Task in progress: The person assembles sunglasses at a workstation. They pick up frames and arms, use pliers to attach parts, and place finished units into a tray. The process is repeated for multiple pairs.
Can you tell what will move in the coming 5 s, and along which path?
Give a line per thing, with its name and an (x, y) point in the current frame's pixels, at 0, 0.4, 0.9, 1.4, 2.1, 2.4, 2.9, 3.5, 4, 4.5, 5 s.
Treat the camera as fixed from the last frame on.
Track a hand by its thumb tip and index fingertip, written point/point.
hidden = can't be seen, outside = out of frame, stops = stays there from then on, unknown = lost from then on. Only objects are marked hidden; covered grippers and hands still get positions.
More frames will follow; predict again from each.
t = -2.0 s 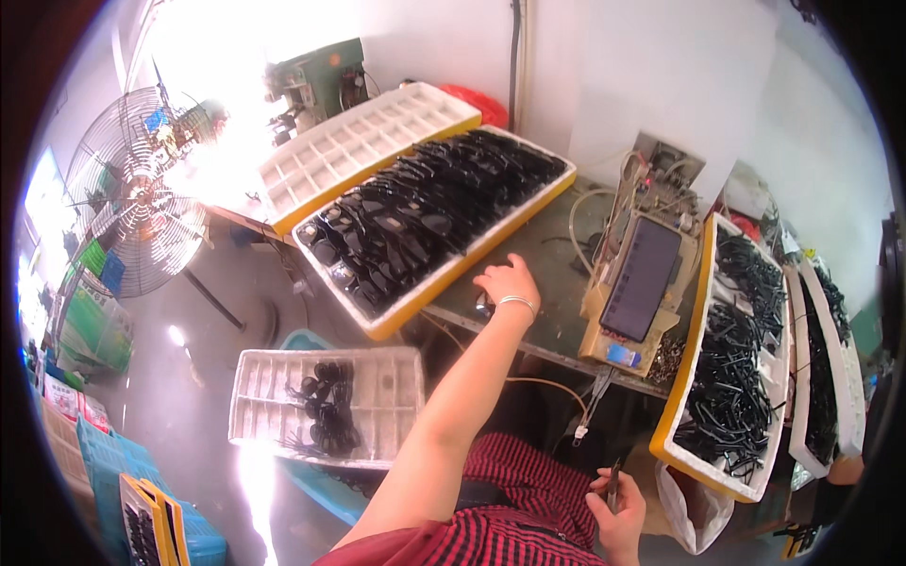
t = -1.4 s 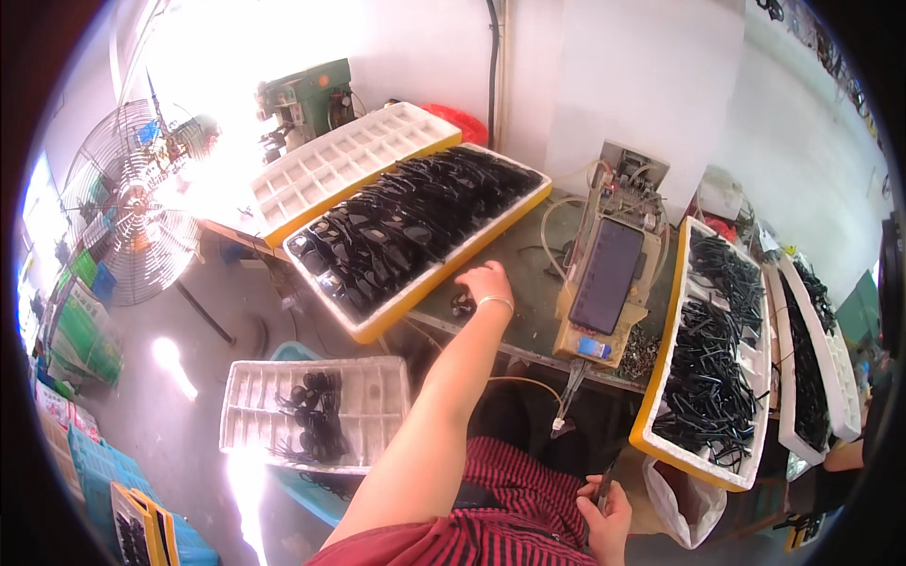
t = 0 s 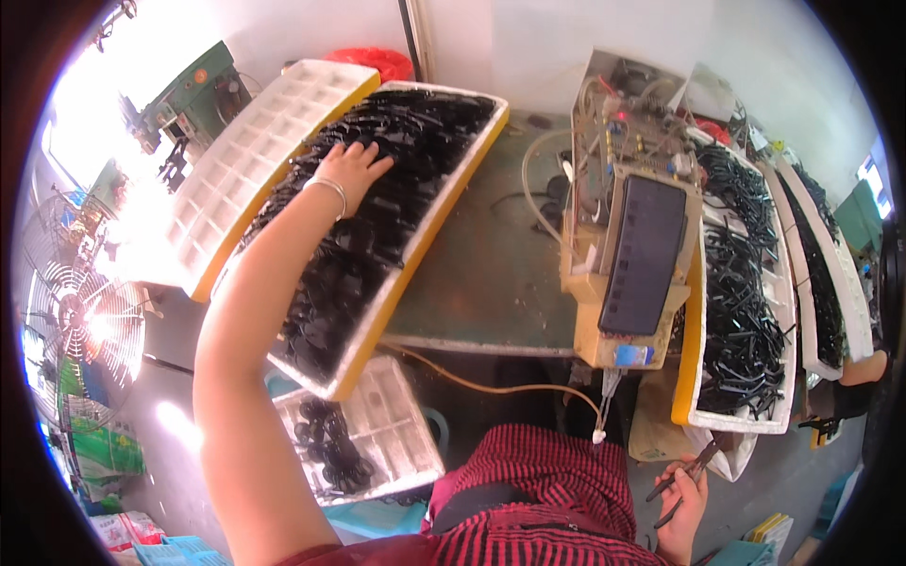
metal pliers: (687, 478) (676, 503) (642, 501) (625, 521) (626, 475) (633, 453) (640, 450) (641, 453) (640, 454) (640, 453) (630, 475)
dark round-lens sunglasses: hidden hidden (342, 441) (396, 477) (547, 472) (550, 447) (550, 440) (549, 444) (548, 443) (548, 442) (529, 483)
black temple arm: hidden hidden hidden hidden (639, 465) (643, 440) (645, 441) (646, 443) (645, 444) (645, 443) (627, 468)
left hand: (342, 198)/(386, 155) (258, 318)/(258, 288) (351, 445)/(343, 450) (371, 466)/(380, 461) (572, 463)/(575, 440) (567, 434)/(577, 421) (569, 427)/(582, 417) (569, 429)/(583, 417) (568, 428)/(584, 416) (569, 427)/(584, 417) (544, 469)/(560, 453)
right hand: (683, 472)/(687, 455) (683, 495)/(681, 478) (637, 507)/(632, 488) (609, 531)/(603, 505) (605, 467)/(602, 461) (612, 446)/(607, 439) (616, 444)/(609, 437) (620, 446)/(609, 438) (620, 446)/(607, 438) (621, 445)/(608, 437) (605, 474)/(593, 469)

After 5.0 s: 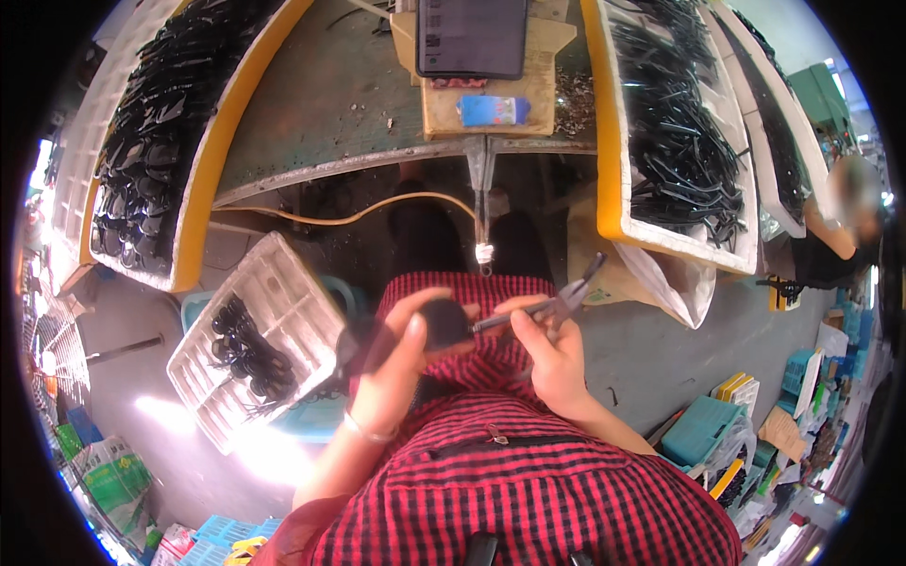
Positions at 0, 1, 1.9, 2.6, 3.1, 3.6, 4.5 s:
metal pliers: (555, 311) (588, 331) (634, 191) (614, 296) (546, 354) (539, 355) (536, 346)
dark round-lens sunglasses: (403, 335) (380, 302) (300, 276) (331, 95) (333, 113) stops
black temple arm: (549, 301) (588, 306) hidden hidden hidden hidden hidden
left hand: (417, 310)/(447, 288) (414, 266)/(458, 229) (346, 240)/(376, 235) (349, 103)/(325, 91) (223, 349)/(204, 342) outside outside
right hand: (517, 312)/(501, 307) (576, 341)/(587, 290) (629, 221)/(636, 182) (589, 323)/(589, 287) (536, 384)/(517, 362) (522, 389)/(516, 357) (522, 377)/(516, 347)

